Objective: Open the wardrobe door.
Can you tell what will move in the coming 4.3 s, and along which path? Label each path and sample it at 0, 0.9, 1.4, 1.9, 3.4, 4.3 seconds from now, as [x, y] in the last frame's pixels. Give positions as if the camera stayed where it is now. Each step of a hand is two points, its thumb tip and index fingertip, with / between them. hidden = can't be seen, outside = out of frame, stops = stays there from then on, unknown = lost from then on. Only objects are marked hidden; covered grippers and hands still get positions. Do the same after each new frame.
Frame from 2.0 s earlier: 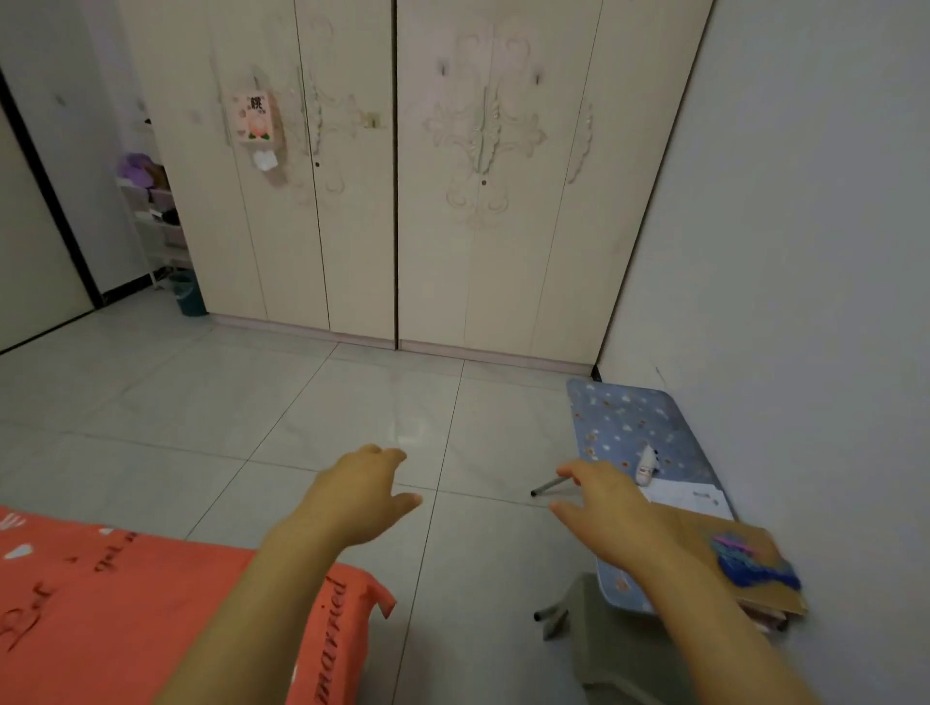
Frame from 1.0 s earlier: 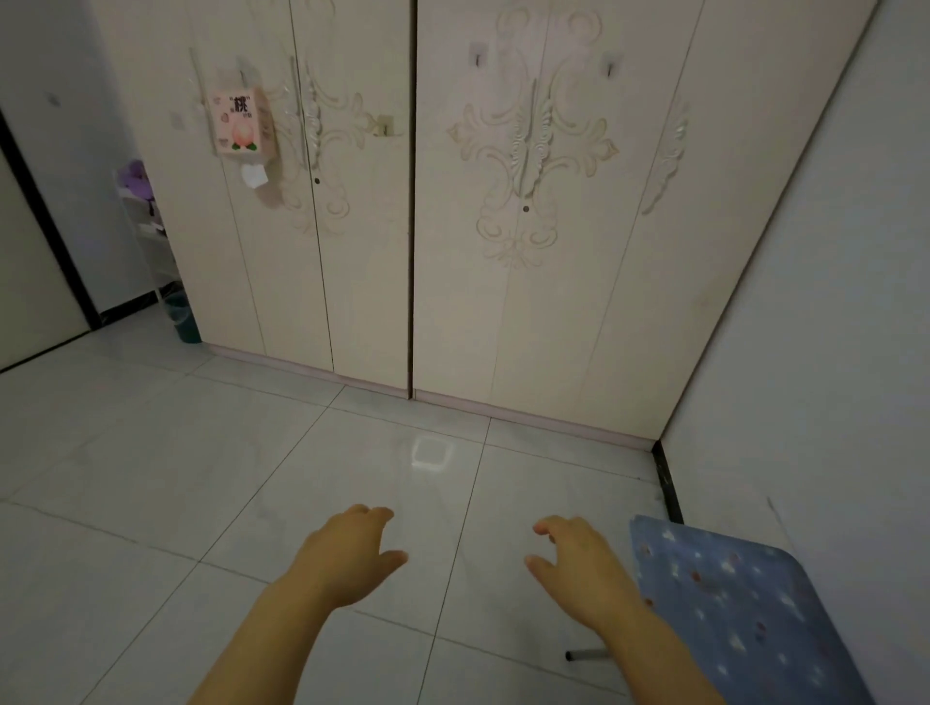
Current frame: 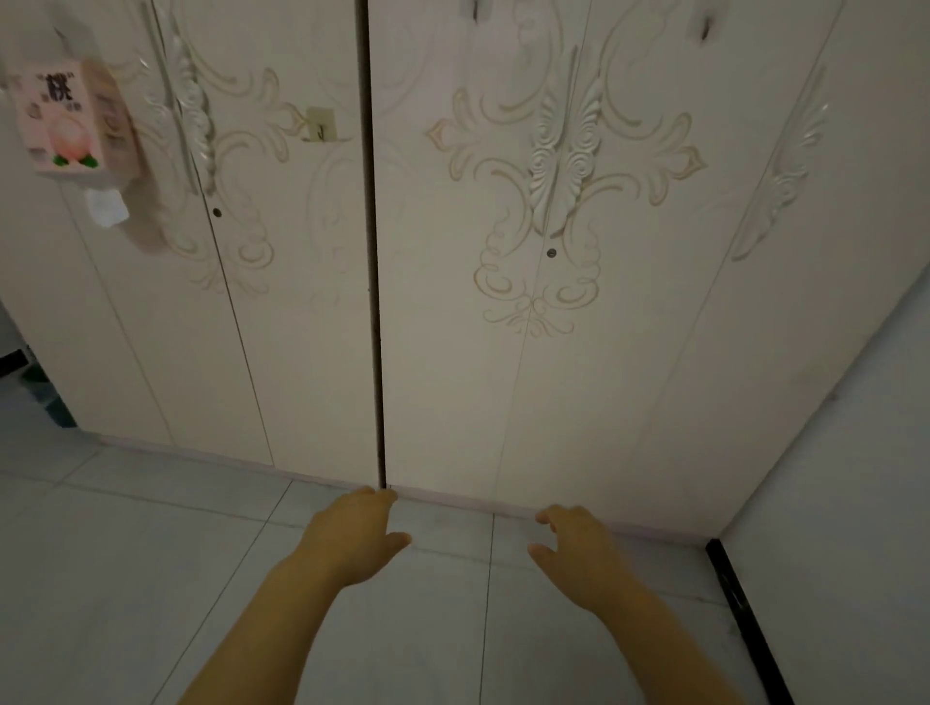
cream wardrobe door with keyhole, right-hinged: [639, 218] [639, 218] [639, 218] [657, 174] [699, 95] [863, 85]
left hand: [413, 528]/[396, 484] [459, 299]/[460, 286] [518, 224]/[522, 200] [548, 168]/[557, 142] [614, 140]/[634, 108] [805, 198]/[796, 127]
right hand: [527, 539]/[533, 510] [493, 315]/[505, 308] [533, 234]/[544, 222] [565, 147]/[601, 115] [677, 77]/[688, 52] [844, 119]/[863, 69]

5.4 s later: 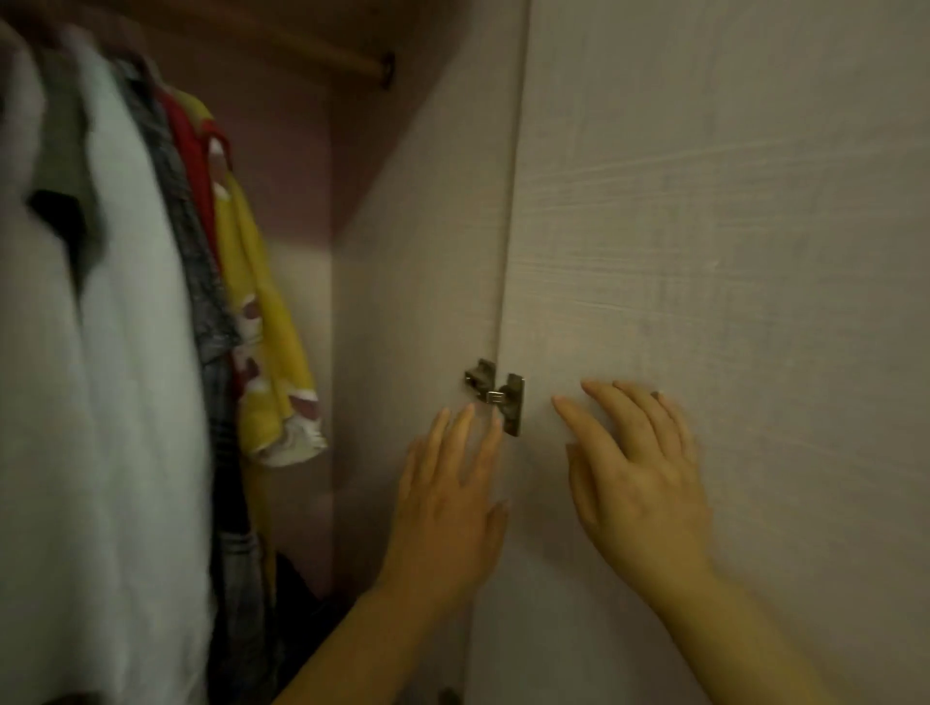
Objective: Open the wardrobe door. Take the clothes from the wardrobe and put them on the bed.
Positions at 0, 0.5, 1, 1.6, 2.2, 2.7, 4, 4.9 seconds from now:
left hand: [501, 523]/[493, 427] [144, 587]/[86, 480] outside outside unknown
right hand: [585, 441]/[570, 396] [289, 483]/[283, 431] [27, 449]/[36, 384] outside unknown

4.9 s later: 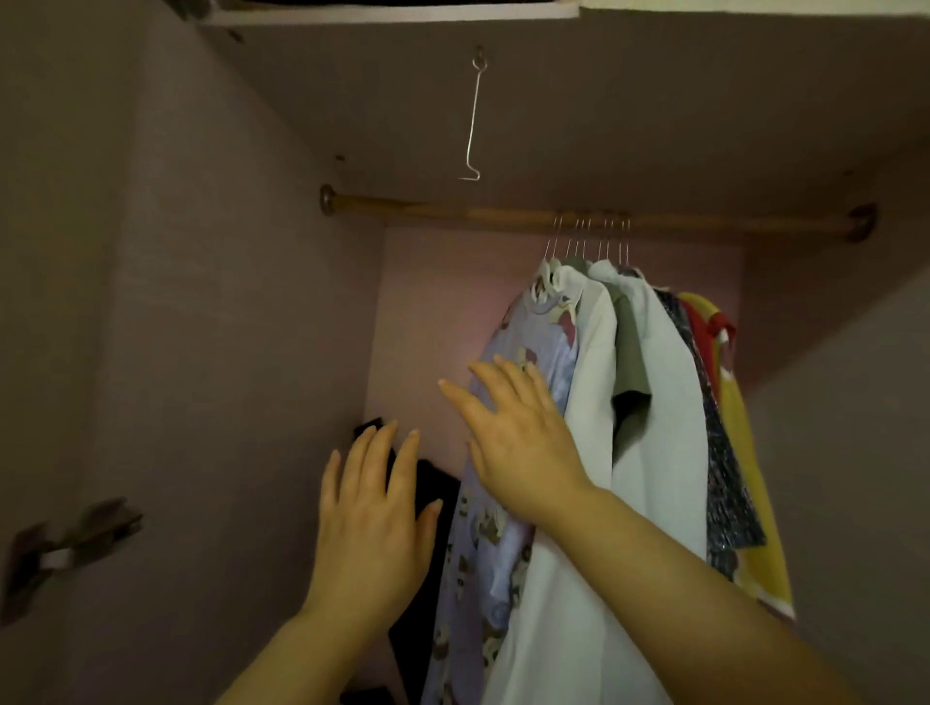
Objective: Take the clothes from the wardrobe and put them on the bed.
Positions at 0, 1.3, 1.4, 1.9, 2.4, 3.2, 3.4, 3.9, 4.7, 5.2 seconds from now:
lavender cartoon-print top on hanger: [494, 531] [580, 427] [586, 418] [540, 471] [463, 606] outside outside hidden hidden hidden
left hand: [426, 520]/[407, 451] [536, 292]/[527, 263] [533, 276]/[526, 248] [475, 297]/[474, 266] [396, 393]/[389, 346] outside/[138, 674] unknown
right hand: [472, 430]/[442, 373] [564, 280]/[563, 254] [570, 263]/[566, 241] [530, 304]/[523, 273] [476, 393]/[470, 364] outside unknown

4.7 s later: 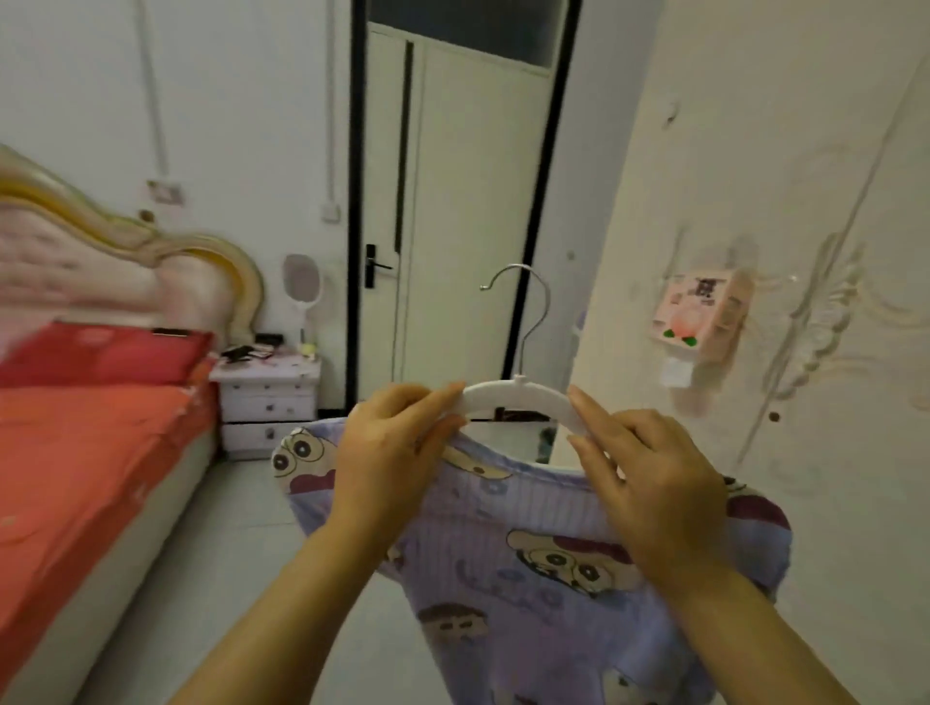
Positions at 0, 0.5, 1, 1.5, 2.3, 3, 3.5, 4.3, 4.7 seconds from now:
lavender cartoon-print top on hanger: [530, 611] outside hidden hidden hidden hidden hidden hidden hidden
left hand: [451, 420]/[454, 387] outside unknown
right hand: [576, 434]/[582, 385] [28, 543]/[6, 473] outside unknown

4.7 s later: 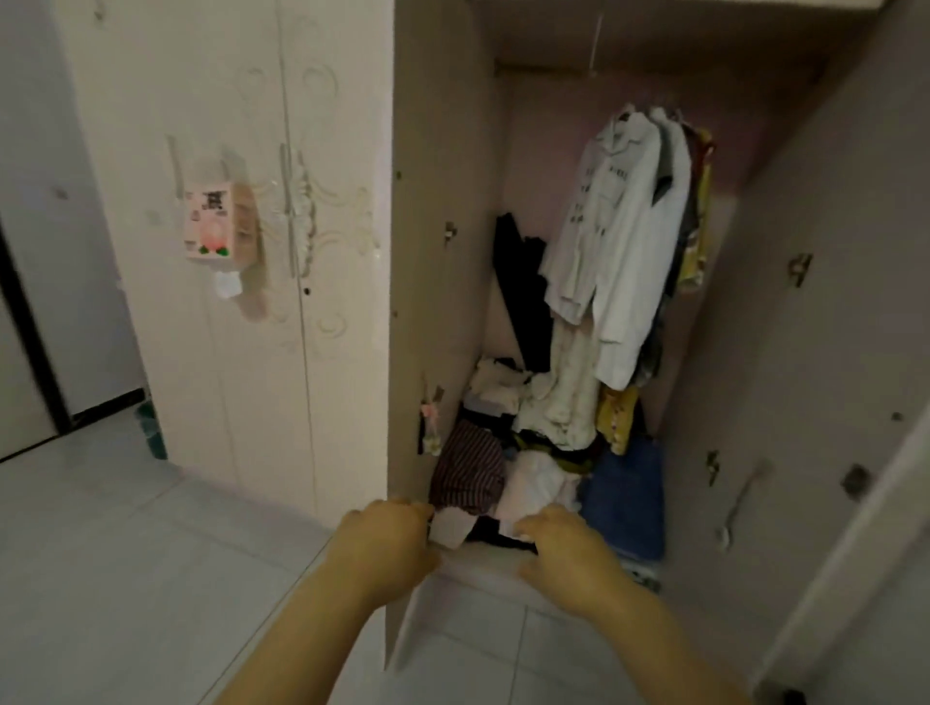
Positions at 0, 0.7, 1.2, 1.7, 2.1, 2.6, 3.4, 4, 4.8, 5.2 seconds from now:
white lettered shirt on hanger: [603, 233] [603, 233] [603, 233] [603, 233] [620, 208] [609, 202] [553, 347] [530, 426] [380, 536] outside
left hand: [444, 544]/[434, 499] [533, 356]/[526, 348] [552, 269]/[545, 255] [573, 190]/[567, 168] [594, 159]/[589, 134] [594, 138]/[583, 112] [543, 289]/[527, 268] [511, 360]/[494, 329] [319, 476]/[253, 456] outside
right hand: [511, 549]/[508, 522] [559, 352]/[560, 335] [570, 258]/[567, 241] [586, 168]/[582, 148] [622, 129]/[630, 96] [611, 132]/[626, 98] [555, 283]/[561, 268] [534, 355]/[533, 324] [339, 470]/[313, 410] outside

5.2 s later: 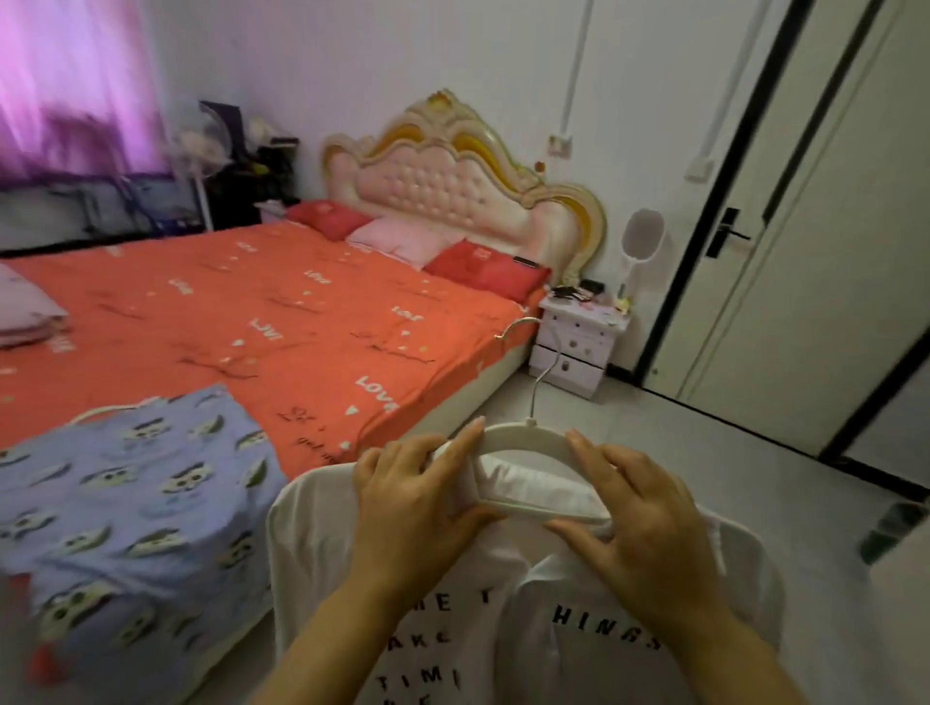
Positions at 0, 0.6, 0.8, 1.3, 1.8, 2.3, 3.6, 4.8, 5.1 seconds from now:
white lettered shirt on hanger: [516, 632] [265, 421] [228, 393] [115, 374] [75, 362] [94, 378] [105, 348] hidden hidden
left hand: [504, 498]/[476, 426] [231, 372]/[189, 326] [184, 353]/[136, 308] [83, 343]/[37, 302] [46, 340]/[4, 305] [44, 357]/[2, 341] [218, 329]/[225, 324] outside unknown
right hand: [549, 522]/[578, 434] [280, 365]/[266, 309] [232, 339]/[211, 290] [130, 329]/[110, 288] [89, 328]/[66, 292] [84, 358]/[72, 331] [279, 342]/[293, 332] unknown

